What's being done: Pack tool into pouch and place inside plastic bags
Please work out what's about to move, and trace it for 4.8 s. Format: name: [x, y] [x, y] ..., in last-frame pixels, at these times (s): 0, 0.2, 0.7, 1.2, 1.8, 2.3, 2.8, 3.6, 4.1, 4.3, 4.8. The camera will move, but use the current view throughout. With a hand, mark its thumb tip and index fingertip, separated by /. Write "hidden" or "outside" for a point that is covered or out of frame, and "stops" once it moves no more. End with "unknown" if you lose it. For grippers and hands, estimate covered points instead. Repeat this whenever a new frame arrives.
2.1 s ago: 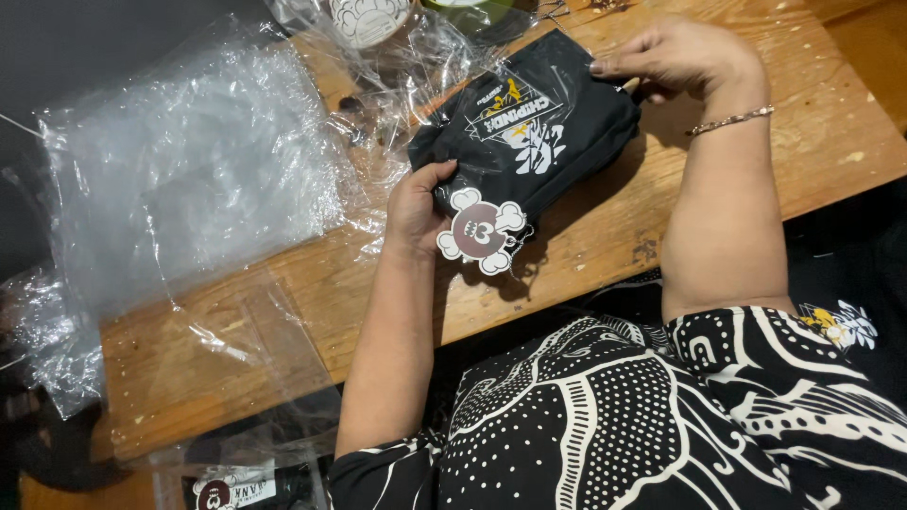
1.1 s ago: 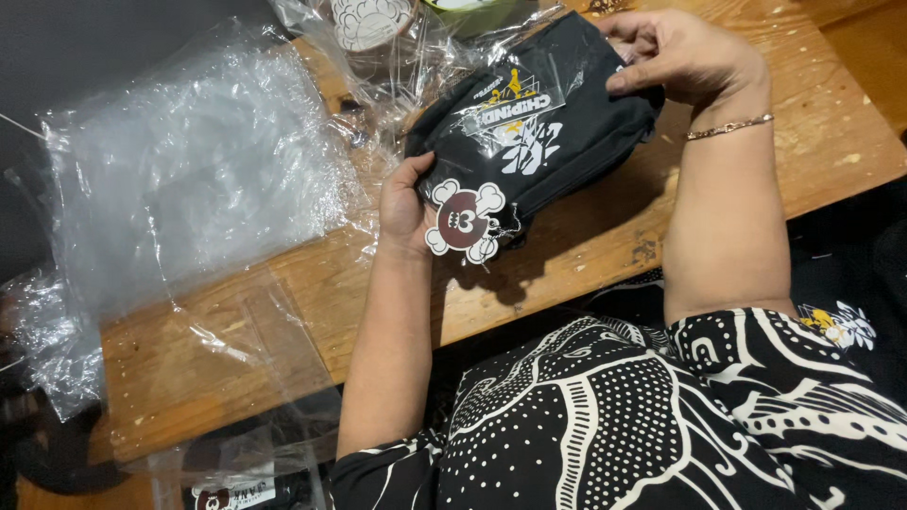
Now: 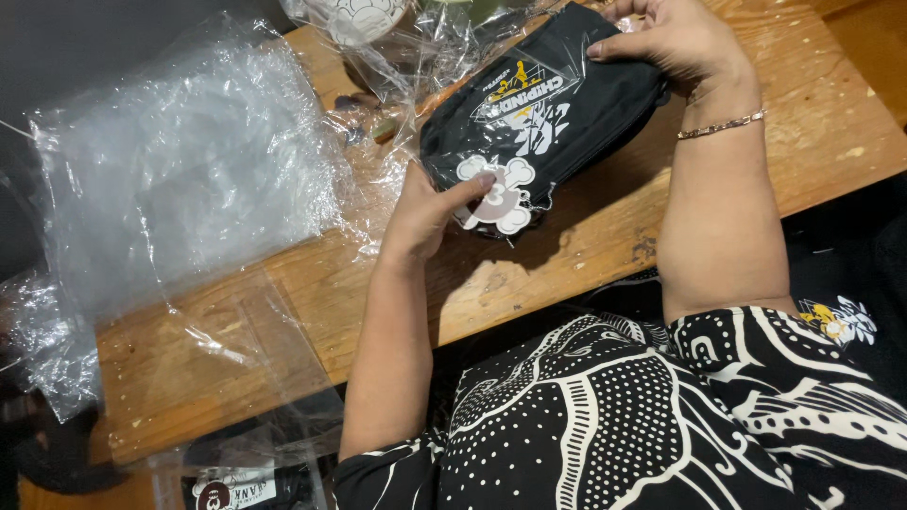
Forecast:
black printed pouch with skull tag: [541, 108] [541, 108] [530, 102] [539, 100] [542, 96] [543, 92] [540, 95] [539, 105] [529, 113] [530, 118] [537, 142]
clear plastic bag: [442, 60] [442, 59] [441, 49] [449, 47] [454, 46] [454, 43] [451, 44] [445, 52] [429, 66] [428, 76] [438, 135]
left hand: [492, 182]/[473, 137] [472, 163]/[422, 156] [471, 169]/[414, 148] [477, 213]/[425, 120] [452, 205]/[431, 116] [442, 200]/[434, 124] [454, 187]/[431, 119] [488, 193]/[418, 137] [476, 171]/[432, 168] [478, 174]/[436, 183] [521, 220]/[479, 255]
right hand: [593, 57]/[597, 23] [594, 52]/[597, 25] [586, 50]/[595, 25] [593, 45]/[598, 36] [601, 37]/[618, 48] [602, 39]/[615, 46] [597, 41]/[626, 43] [592, 43]/[609, 46] [614, 98]/[583, 22] [599, 98]/[572, 20] [574, 70]/[594, 11]

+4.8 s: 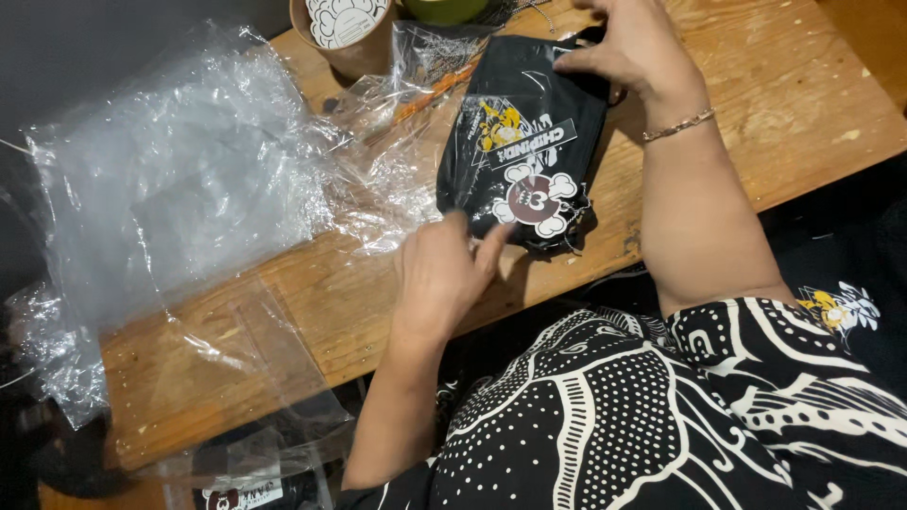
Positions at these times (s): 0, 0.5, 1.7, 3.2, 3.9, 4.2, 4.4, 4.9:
black printed pouch with skull tag: [522, 139] [533, 134] [518, 130] [472, 138] [444, 157] stops
clear plastic bag: [422, 136] [423, 139] [415, 141] [394, 144] [374, 162] [372, 165] [370, 163] [378, 164]
left hand: [506, 219]/[465, 255] [522, 150]/[489, 95] [501, 132]/[485, 95] [554, 159]/[510, 105] [503, 168]/[457, 109] [492, 167]/[454, 109] [487, 164]/[446, 108] [480, 161]/[439, 107]
right hand: [558, 64]/[576, 3] [573, 144]/[583, 151] [523, 131]/[508, 107] [531, 114]/[539, 87] [514, 125]/[503, 119] [513, 84]/[501, 18] [517, 75]/[523, 83] [497, 137]/[486, 141]

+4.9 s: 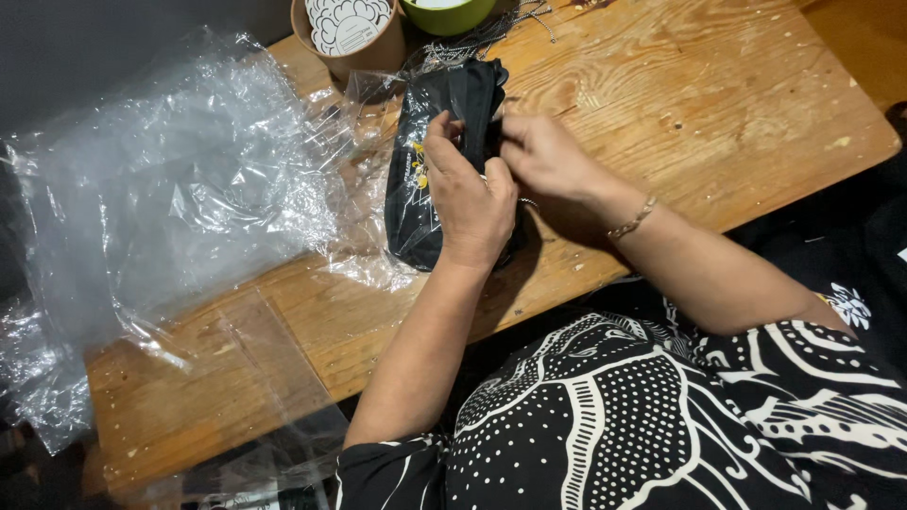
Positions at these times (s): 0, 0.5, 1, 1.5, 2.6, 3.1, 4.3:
black printed pouch with skull tag: [448, 166] [445, 168] [480, 151] [480, 165] [488, 167] [482, 168] [470, 166]
clear plastic bag: [383, 173] [378, 174] [407, 169] [401, 172] [405, 173] [400, 176] [387, 174]
left hand: [487, 169]/[446, 115] [504, 134]/[443, 107] [540, 150]/[482, 105] [543, 155]/[485, 117] [530, 159]/[502, 126] [506, 157]/[500, 131] [531, 145]/[482, 126]
right hand: [500, 145]/[489, 149] [492, 178]/[484, 176] [517, 108]/[522, 117] [507, 117]/[500, 108] [507, 128]/[515, 121] [531, 205]/[496, 120] [489, 166]/[490, 129]

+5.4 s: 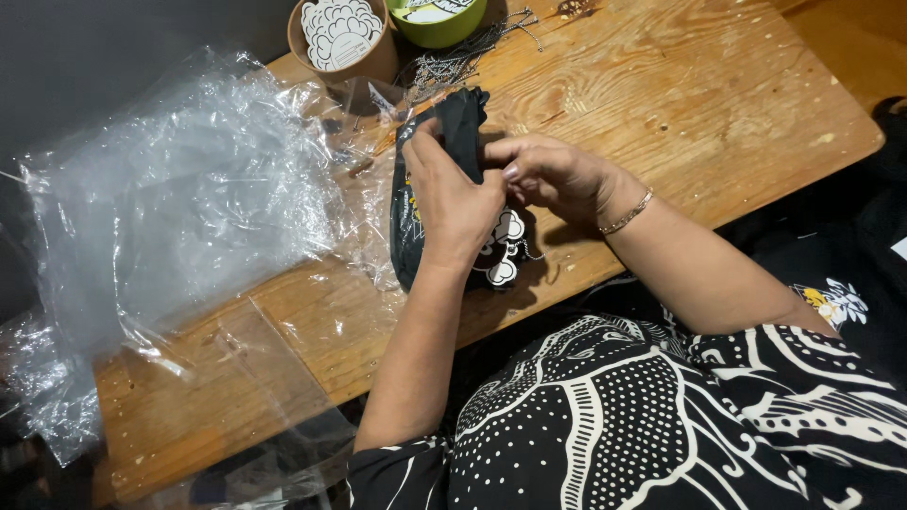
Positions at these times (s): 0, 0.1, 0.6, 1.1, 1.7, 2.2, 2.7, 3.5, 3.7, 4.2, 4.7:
black printed pouch with skull tag: [445, 188] [444, 188] [437, 191] [439, 191] [451, 188] [444, 190] [437, 195] [425, 188] [459, 178] [455, 184] [451, 181]
clear plastic bag: [380, 187] [382, 186] [382, 188] [385, 188] [391, 187] [390, 187] [392, 190] [389, 183] [411, 181] [419, 187] [417, 187]
left hand: [489, 178]/[436, 122] [489, 184]/[434, 119] [463, 183]/[431, 119] [450, 182]/[427, 119] [505, 185]/[461, 122] [487, 186]/[456, 124] [461, 156]/[439, 116] [422, 148]/[417, 118] [509, 131]/[453, 113] [470, 158]/[439, 139] [485, 172]/[447, 147]
right hand: [508, 179]/[459, 165] [499, 184]/[460, 172] [475, 178]/[479, 191] [495, 145]/[507, 137] [494, 129]/[496, 147] [494, 138]/[507, 160] [495, 147]/[514, 180] [496, 177]/[515, 198] [518, 138]/[537, 151] [512, 213]/[529, 203] [500, 231]/[519, 203]

